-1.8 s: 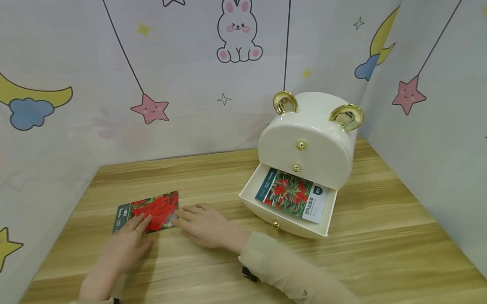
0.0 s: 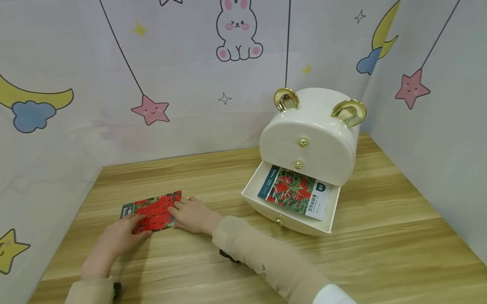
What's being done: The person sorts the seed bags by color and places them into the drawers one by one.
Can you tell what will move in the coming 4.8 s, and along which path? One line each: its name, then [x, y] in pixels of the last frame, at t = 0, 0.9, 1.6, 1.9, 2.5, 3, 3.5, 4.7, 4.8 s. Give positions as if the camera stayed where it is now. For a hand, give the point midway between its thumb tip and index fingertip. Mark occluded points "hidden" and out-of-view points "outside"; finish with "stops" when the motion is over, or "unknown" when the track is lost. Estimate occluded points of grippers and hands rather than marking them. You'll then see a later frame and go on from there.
seed packet with dense red flowers: [152, 213] [152, 209] [150, 208] [151, 208] [154, 209] [154, 208] [159, 205] [178, 205] [181, 204]
left hand: [147, 223] [147, 220] [139, 222] [133, 223] [126, 221] [123, 220] [128, 217] [147, 214] [150, 214]
right hand: [168, 217] [174, 215] [175, 212] [171, 208] [171, 207] [169, 206] [174, 206] [196, 212] [200, 213]

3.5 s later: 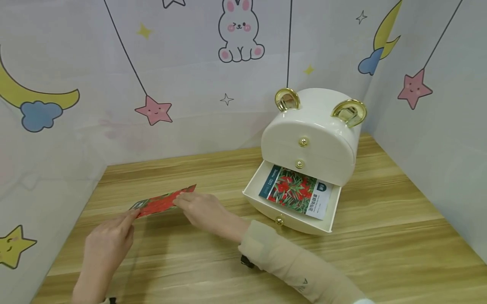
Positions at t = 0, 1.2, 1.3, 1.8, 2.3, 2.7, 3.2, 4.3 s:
seed packet with dense red flowers: [161, 203] [180, 202] [183, 202] [198, 202] [218, 203] [237, 201] [251, 202] [279, 196]
left hand: [131, 214] [150, 211] [152, 211] [168, 210] [187, 208] [208, 205] [220, 202] [249, 195]
right hand: [176, 205] [198, 211] [201, 211] [216, 213] [235, 216] [257, 213] [273, 215] [300, 215]

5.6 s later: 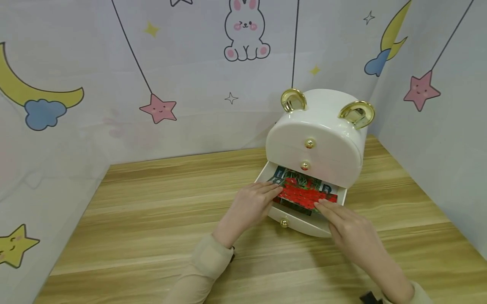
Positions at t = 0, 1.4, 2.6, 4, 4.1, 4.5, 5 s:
seed packet with dense red flowers: [301, 195] [303, 191] [310, 190] stops
left hand: [273, 191] [275, 190] [267, 203] [276, 217] [277, 219] [278, 224] [279, 226]
right hand: [316, 209] [311, 209] [332, 194] [353, 157] [354, 154] [356, 147] [356, 146]

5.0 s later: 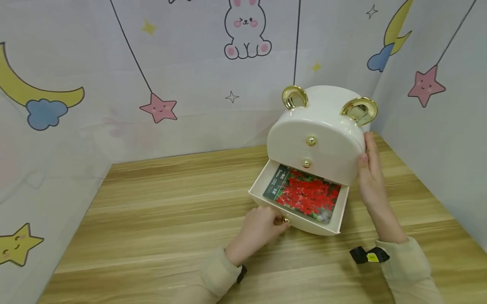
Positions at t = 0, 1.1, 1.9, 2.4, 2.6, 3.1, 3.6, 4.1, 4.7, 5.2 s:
white drawer with gold knob: [297, 203] [299, 200] [302, 196] [304, 191] [304, 190] [305, 188] [306, 186] [307, 184] stops
left hand: [281, 225] [283, 220] [283, 212] [287, 207] [287, 206] [288, 203] [288, 199] [290, 194] [294, 190] [295, 188]

